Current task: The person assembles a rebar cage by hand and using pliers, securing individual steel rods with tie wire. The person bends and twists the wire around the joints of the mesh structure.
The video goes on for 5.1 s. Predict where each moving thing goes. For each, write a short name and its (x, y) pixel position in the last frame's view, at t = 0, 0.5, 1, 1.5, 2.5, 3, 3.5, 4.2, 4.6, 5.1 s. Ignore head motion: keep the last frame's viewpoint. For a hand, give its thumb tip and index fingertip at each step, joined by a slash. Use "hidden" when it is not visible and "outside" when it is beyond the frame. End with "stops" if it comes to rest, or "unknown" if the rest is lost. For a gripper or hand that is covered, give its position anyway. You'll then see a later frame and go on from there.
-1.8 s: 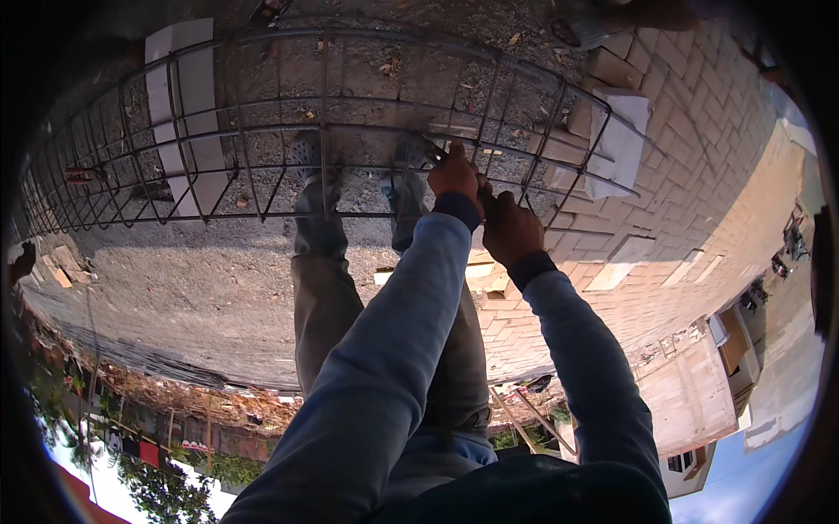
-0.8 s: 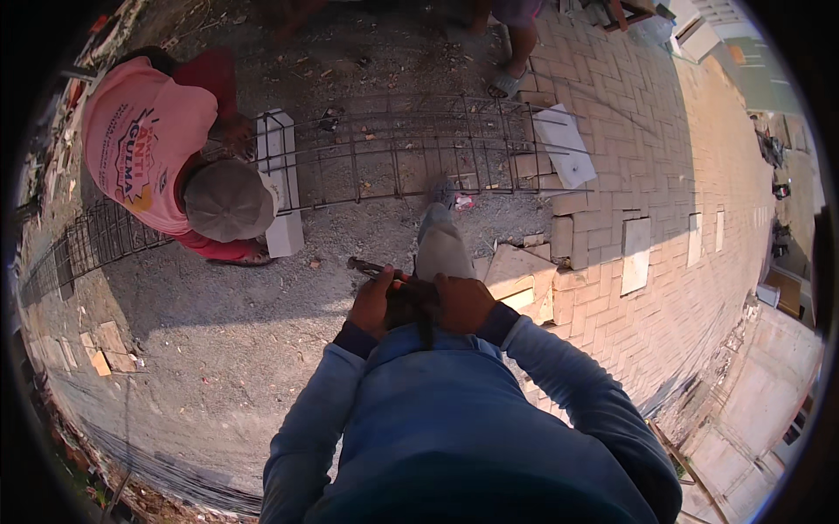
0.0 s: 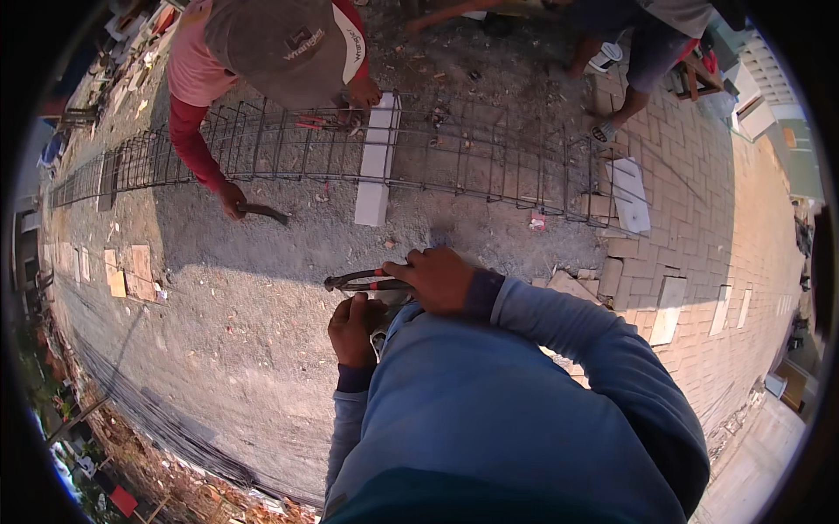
black pliers with orange bands: (371, 280) (317, 262) (335, 263) (401, 180) (403, 167) stops
length of tie wire: hidden (289, 268) (261, 216) (296, 174) (444, 139) (448, 152) (448, 156) (432, 145) (430, 147) hidden
left hand: (358, 295)/(370, 299) (283, 268)/(297, 272) (266, 228)/(282, 229) (306, 179)/(319, 183) (439, 137)/(447, 142) (453, 165)/(446, 163) (455, 162)/(444, 164) (428, 140)/(425, 144) (429, 142)/(424, 145) (419, 139)/(418, 144)
right hand: (417, 293)/(391, 268) (348, 283)/(332, 262) (352, 301)/(353, 276) (413, 194)/(412, 185) (445, 141)/(445, 139) (462, 142)/(460, 146) (465, 145)/(463, 147) (439, 146)/(442, 149) (433, 143)/(437, 145) (425, 144)/(428, 146)

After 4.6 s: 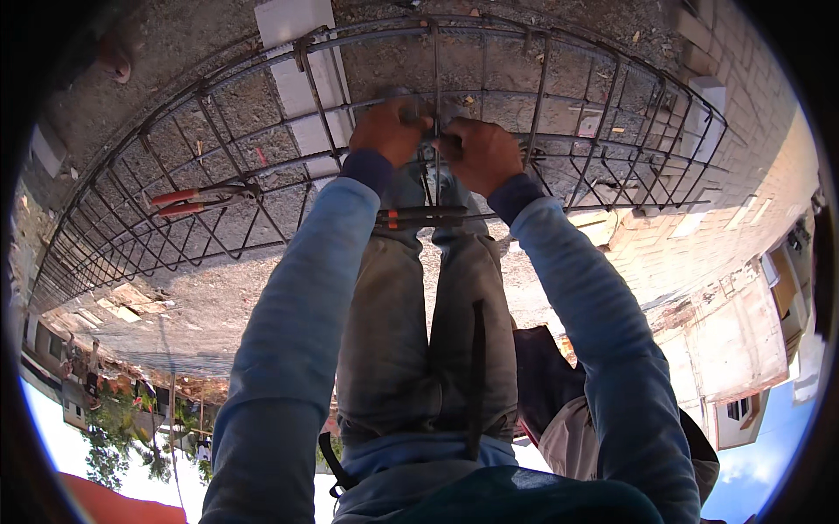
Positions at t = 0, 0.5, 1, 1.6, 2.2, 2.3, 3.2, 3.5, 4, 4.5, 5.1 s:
black pliers with orange bands: (400, 216) (400, 216) (400, 216) (400, 216) (400, 216) (400, 216) (397, 245) (470, 211) (487, 199) (498, 209) (453, 215)
length of tie wire: (431, 139) hidden hidden (439, 163) (440, 154) (437, 160) hidden hidden hidden hidden hidden
left hand: (425, 120)/(414, 118) (403, 126)/(400, 123) (429, 131)/(435, 118) (440, 147)/(431, 147) (436, 126)/(430, 132) (425, 137)/(416, 136) (377, 219)/(370, 228) (452, 204)/(432, 213) (472, 154)/(479, 179) (479, 150)/(484, 161) (474, 186)/(464, 189)
right hand: (442, 143)/(450, 140) (423, 146)/(428, 141) (423, 158)/(443, 140) (437, 179)/(437, 181) (452, 167)/(456, 171) (443, 188)/(447, 181) (417, 278)/(425, 255) (493, 254)/(508, 245) (497, 224)/(523, 221) (491, 279)/(524, 219) (450, 274)/(450, 267)

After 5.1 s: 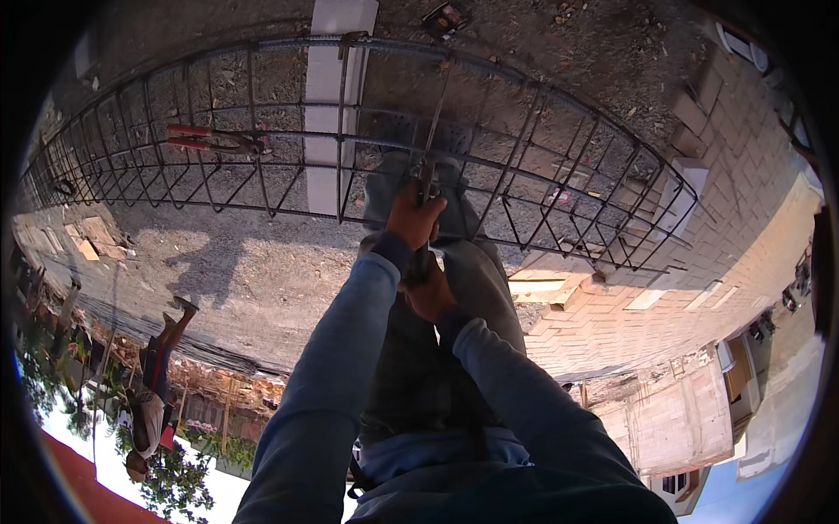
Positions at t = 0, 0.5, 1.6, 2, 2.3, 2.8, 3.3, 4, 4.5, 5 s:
black pliers with orange bands: (422, 223) (460, 209) (502, 161) (472, 203) (470, 204) (478, 211) (413, 273) (351, 486) (412, 472) (396, 463)
length of tie wire: hidden hidden hidden hidden hidden hidden hidden (358, 472) (377, 488) (373, 499)
left hand: (446, 200)/(437, 202) (464, 178)/(468, 194) (456, 133)/(478, 140) (466, 163)/(473, 182) (460, 163)/(469, 181) (472, 159)/(477, 177) (417, 264)/(412, 252) (327, 475)/(324, 468) (348, 493)/(344, 484) (347, 503)/(343, 497)
right hand: (406, 278)/(408, 271) (469, 262)/(480, 247) (551, 183)/(541, 158) (474, 256)/(484, 237) (480, 242)/(484, 242) (467, 245)/(480, 246) (436, 301)/(448, 301) (363, 481)/(355, 480) (410, 470)/(420, 463) (405, 466)/(399, 454)

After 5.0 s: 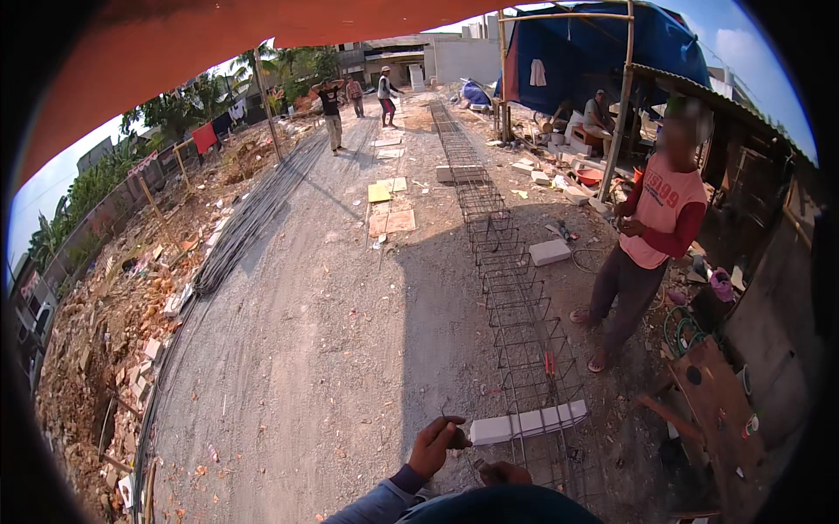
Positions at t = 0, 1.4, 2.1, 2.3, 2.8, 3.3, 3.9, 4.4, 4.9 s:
black pliers with orange bands: (488, 470) (510, 468) (525, 462) (567, 431) (567, 477) (544, 463) (517, 471) (521, 477) (523, 474)
length of tie wire: (465, 452) (499, 453) (512, 433) (491, 243) (511, 330) (526, 427) (497, 438) (484, 433) (477, 435)
left hand: (452, 426)/(464, 423) (482, 432)/(494, 430) (498, 404)/(501, 396) (485, 233)/(475, 198) (492, 170)/(487, 156) (501, 379)/(515, 384) (468, 378)/(472, 381) (448, 373)/(452, 373) (428, 370)/(433, 371)
right hand: (484, 478)/(488, 473) (503, 473)/(505, 466) (520, 458)/(519, 449) (554, 435)/(557, 425) (561, 469)/(558, 467) (537, 460)/(537, 460) (511, 471)/(513, 469) (515, 479)/(515, 473) (516, 477)/(517, 474)

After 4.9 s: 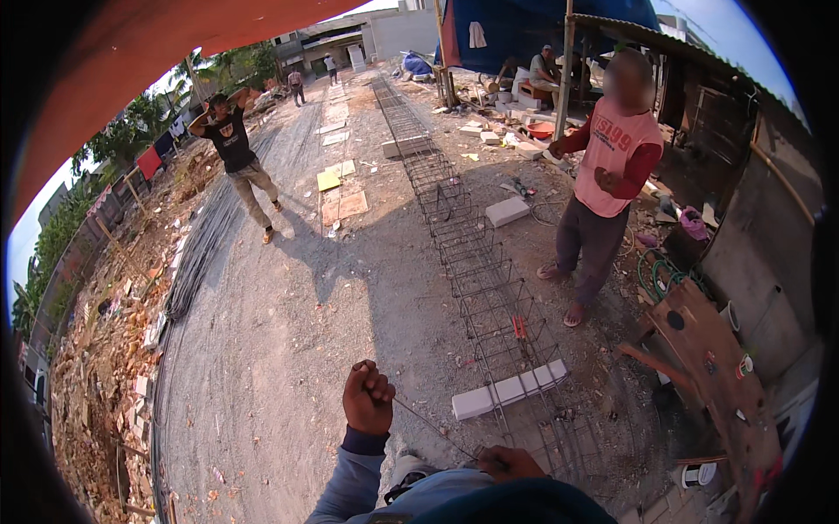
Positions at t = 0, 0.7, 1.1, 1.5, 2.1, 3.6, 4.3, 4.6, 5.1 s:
black pliers with orange bands: (490, 460) (542, 440) (498, 464) (503, 466) (531, 392) (581, 397) (484, 452) (497, 463) (475, 468)
length of tie wire: (430, 427) (441, 437) (434, 428) (429, 425) (418, 301) (342, 398) (409, 393) (437, 401) (395, 435)
left hand: (365, 368)/(370, 368) (393, 377)/(398, 378) (360, 366)/(365, 366) (357, 366)/(362, 365) (379, 200)/(388, 202) (287, 356)/(294, 352) (336, 313)/(343, 314) (376, 333)/(382, 332) (315, 385)/(321, 383)
right hand: (482, 464)/(484, 459) (520, 434)/(517, 433) (499, 476)/(499, 462) (506, 477)/(502, 465) (522, 393)/(523, 382) (565, 394)/(558, 390) (475, 461)/(476, 448) (494, 469)/(500, 463) (480, 469)/(484, 464)

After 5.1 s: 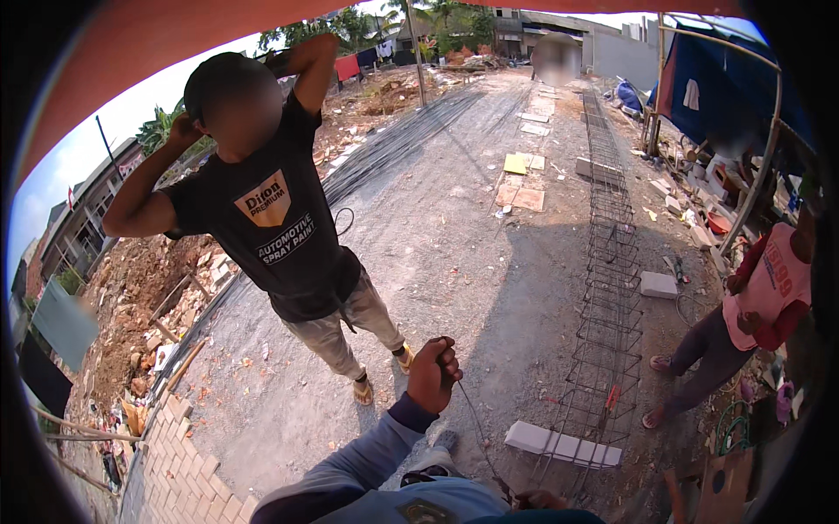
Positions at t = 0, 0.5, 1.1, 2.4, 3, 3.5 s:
black pliers with orange bands: (509, 494) (512, 492) (528, 512) (495, 517) (404, 516) outside
length of tie wire: (477, 426) (489, 425) (498, 431) (449, 447) (363, 446) (409, 477)
left hand: (445, 342)/(451, 344) (462, 334)/(468, 336) (477, 338)/(481, 342) (405, 357)/(411, 359) (329, 363)/(335, 365) (403, 392)/(407, 398)
right hand: (513, 497)/(518, 496) (529, 497)/(531, 495) (514, 508)/(522, 500) (486, 509)/(490, 505) (402, 512)/(408, 511) outside

